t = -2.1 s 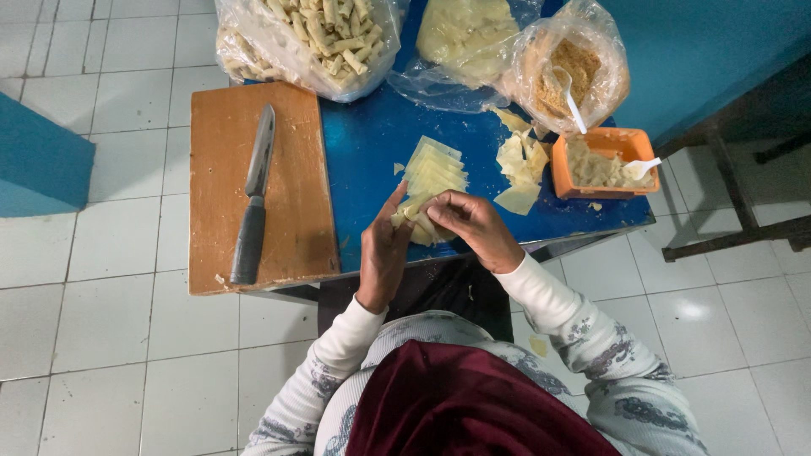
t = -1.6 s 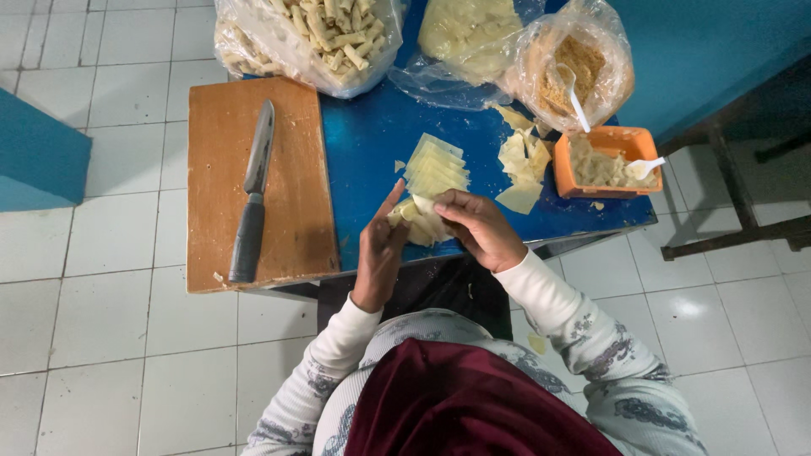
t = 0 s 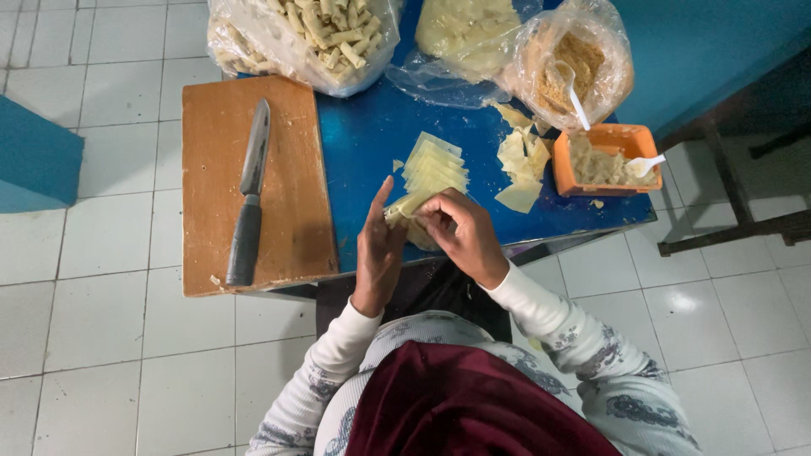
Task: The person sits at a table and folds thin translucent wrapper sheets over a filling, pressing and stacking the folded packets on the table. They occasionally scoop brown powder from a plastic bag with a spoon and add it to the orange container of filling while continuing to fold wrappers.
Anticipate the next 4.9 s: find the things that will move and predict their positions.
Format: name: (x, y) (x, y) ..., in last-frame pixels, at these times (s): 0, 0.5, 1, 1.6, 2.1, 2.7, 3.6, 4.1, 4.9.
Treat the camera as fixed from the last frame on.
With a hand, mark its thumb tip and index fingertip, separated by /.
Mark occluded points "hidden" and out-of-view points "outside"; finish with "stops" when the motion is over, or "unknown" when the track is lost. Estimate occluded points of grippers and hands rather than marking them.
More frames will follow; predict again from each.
stack of pale yellow wrapper sheets: (405, 209) (335, 208) (311, 219) stops
thin translucent wrapper sheet: (419, 203) (453, 198) (441, 235) (446, 240) stops
left hand: (404, 221)/(388, 180) (328, 212)/(312, 181) (382, 240)/(377, 210) (428, 270)/(434, 240) (426, 270)/(431, 243) (425, 270)/(428, 243) (429, 266)/(427, 237) (426, 268)/(429, 238) (428, 241)/(423, 198)
right hand: (421, 220)/(425, 214) (469, 203)/(468, 197) (445, 259)/(437, 246) (541, 198)/(545, 168) (565, 199)/(591, 164) (567, 202)/(584, 154) (481, 236)/(446, 215) (479, 229)/(432, 211) (467, 217)/(441, 193)

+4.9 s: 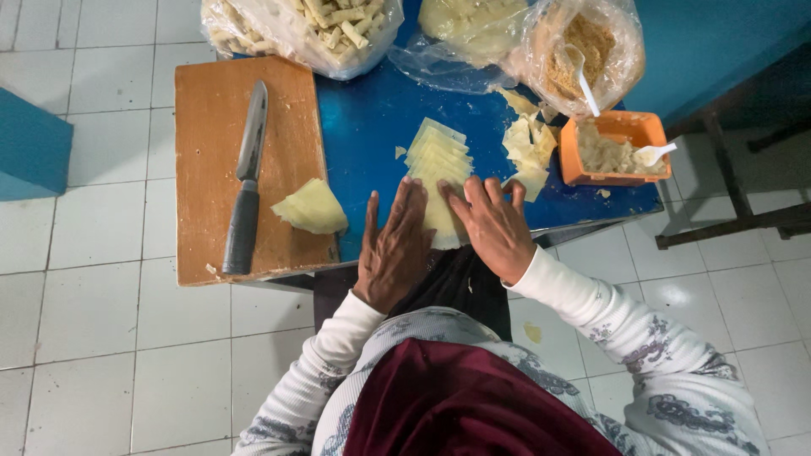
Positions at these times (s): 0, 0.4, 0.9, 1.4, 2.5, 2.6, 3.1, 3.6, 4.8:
left hand: (429, 232)/(424, 187) (434, 232)/(424, 187) (434, 229)/(425, 185) (430, 225)/(424, 189) (435, 207)/(424, 181) (433, 202)/(424, 168) (429, 195)/(420, 159) stops
right hand: (469, 207)/(443, 183) (481, 189)/(438, 166) (482, 192)/(444, 164) (489, 191)/(433, 178) (469, 169)/(420, 139) (463, 172)/(417, 142) (478, 166)/(444, 135) (471, 162)/(423, 133) (457, 140)/(416, 107)

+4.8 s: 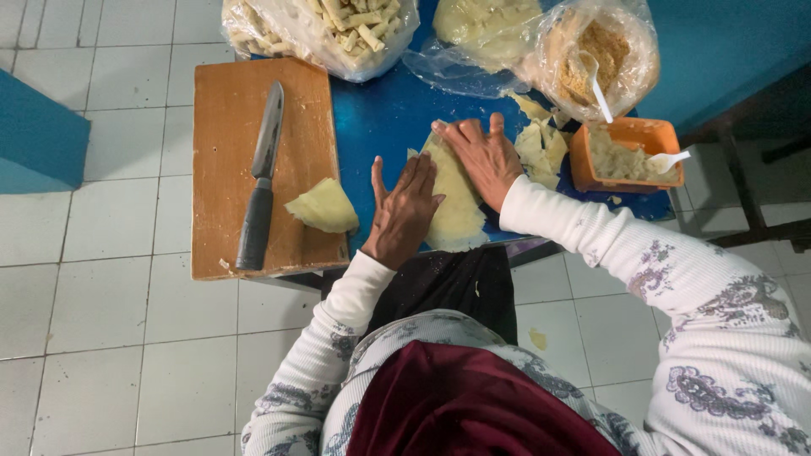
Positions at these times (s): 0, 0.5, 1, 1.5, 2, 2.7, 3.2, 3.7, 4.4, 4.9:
torn wrapper scrap: (543, 188) (543, 188) (543, 188) (543, 188) (543, 188) (543, 188) (543, 188) (536, 192) (505, 214) (486, 216)
left hand: (440, 198)/(432, 162) (436, 197)/(429, 164) (431, 198)/(426, 164) (430, 196)/(424, 163) (430, 196)/(425, 162) (432, 198)/(426, 163) (431, 198)/(425, 163) (438, 189)/(431, 164) (497, 225)/(498, 220) (473, 220)/(492, 216)
right hand: (468, 144)/(428, 110) (608, 176)/(577, 119) (620, 220)/(618, 174) (622, 231)/(607, 177) (619, 226)/(633, 164) (632, 213)/(642, 169) (636, 221)/(643, 179) (538, 223)/(538, 185) (509, 258)/(500, 225) (501, 295)/(478, 240)

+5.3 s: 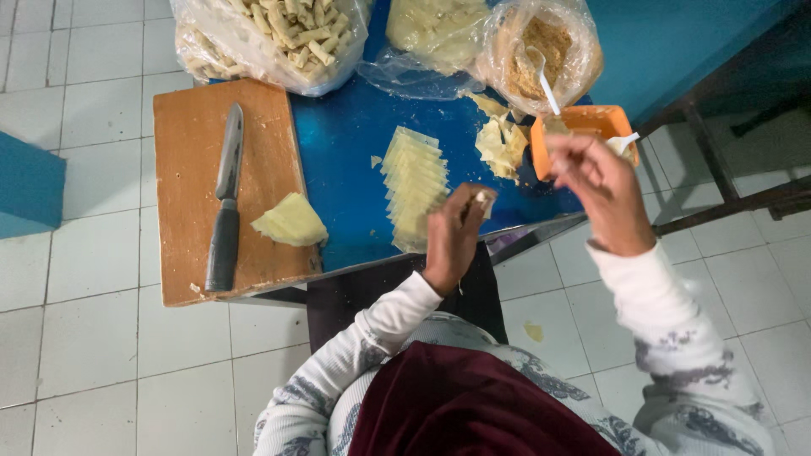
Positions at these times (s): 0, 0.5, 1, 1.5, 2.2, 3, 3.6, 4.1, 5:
white plastic powder spoon: (545, 82) (553, 74) (566, 77) (543, 104) (450, 227) (459, 234) (549, 73) (553, 83) (553, 83)
torn wrapper scrap: (484, 203) (523, 176) stops
left hand: (480, 202)/(491, 199) (508, 218)/(514, 177) (407, 233)/(391, 219) (409, 239)/(391, 228) (401, 241)/(391, 235) (398, 242)/(393, 241) (402, 240)/(399, 239) (405, 241)/(401, 236) (429, 259)/(417, 232)
right hand: (556, 165)/(549, 150) (571, 86)/(570, 77) (590, 87)/(588, 82) (575, 126)/(569, 117) (488, 233)/(479, 224) (505, 241)/(494, 231) (565, 88)/(558, 71) (461, 246)/(463, 225) (445, 248)/(441, 237)

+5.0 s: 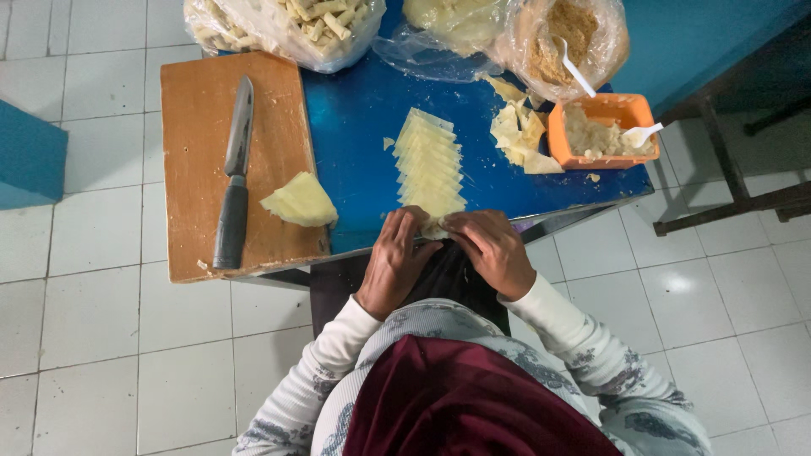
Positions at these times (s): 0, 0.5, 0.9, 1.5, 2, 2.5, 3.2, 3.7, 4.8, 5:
white plastic powder spoon: (573, 70) (573, 70) (573, 70) (573, 70) (573, 70) (573, 70) (573, 70) (573, 70) (576, 59) (581, 53)
thin translucent wrapper sheet: (433, 224) (435, 215) (433, 216) (434, 214) (429, 212) (426, 192) (430, 116) hidden hidden hidden
left hand: (436, 246)/(425, 218) (422, 228)/(427, 219) (424, 229)/(429, 221) (423, 213)/(425, 212) (414, 233)/(418, 215) (435, 246)/(431, 214) (447, 246)/(445, 213) (443, 247)/(446, 215) (436, 248)/(441, 217) (437, 247)/(441, 217)
right hand: (453, 236)/(449, 224) (447, 211)/(446, 203) (445, 226)/(440, 214) (443, 214)/(442, 205) (450, 222)/(438, 206) (459, 197)/(426, 165) (421, 92)/(409, 65) outside (590, 60)/(583, 53) (603, 64)/(595, 52)

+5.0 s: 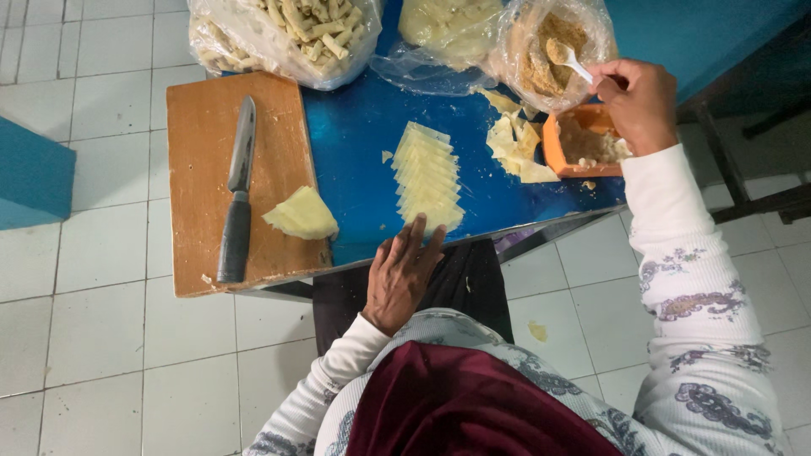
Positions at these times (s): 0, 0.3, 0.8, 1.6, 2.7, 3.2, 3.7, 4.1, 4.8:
white plastic powder spoon: (574, 65) (514, 129) (453, 209) (457, 204) (553, 68) (565, 74) stops
left hand: (438, 256)/(442, 227) (420, 240)/(414, 222) (411, 229)/(402, 227) (414, 227)/(405, 220) (426, 239)/(418, 218) (427, 242)/(420, 221) (430, 243)/(422, 218) (428, 246)/(430, 231) (427, 225)/(426, 217)
right hand: (596, 74)/(588, 63) (539, 145)/(530, 137) (480, 209)/(470, 203) (481, 200)/(470, 196) (563, 78)/(556, 72) (461, 222)/(461, 210) (452, 230)/(444, 214) (449, 216)/(450, 210) (439, 222)/(436, 210)

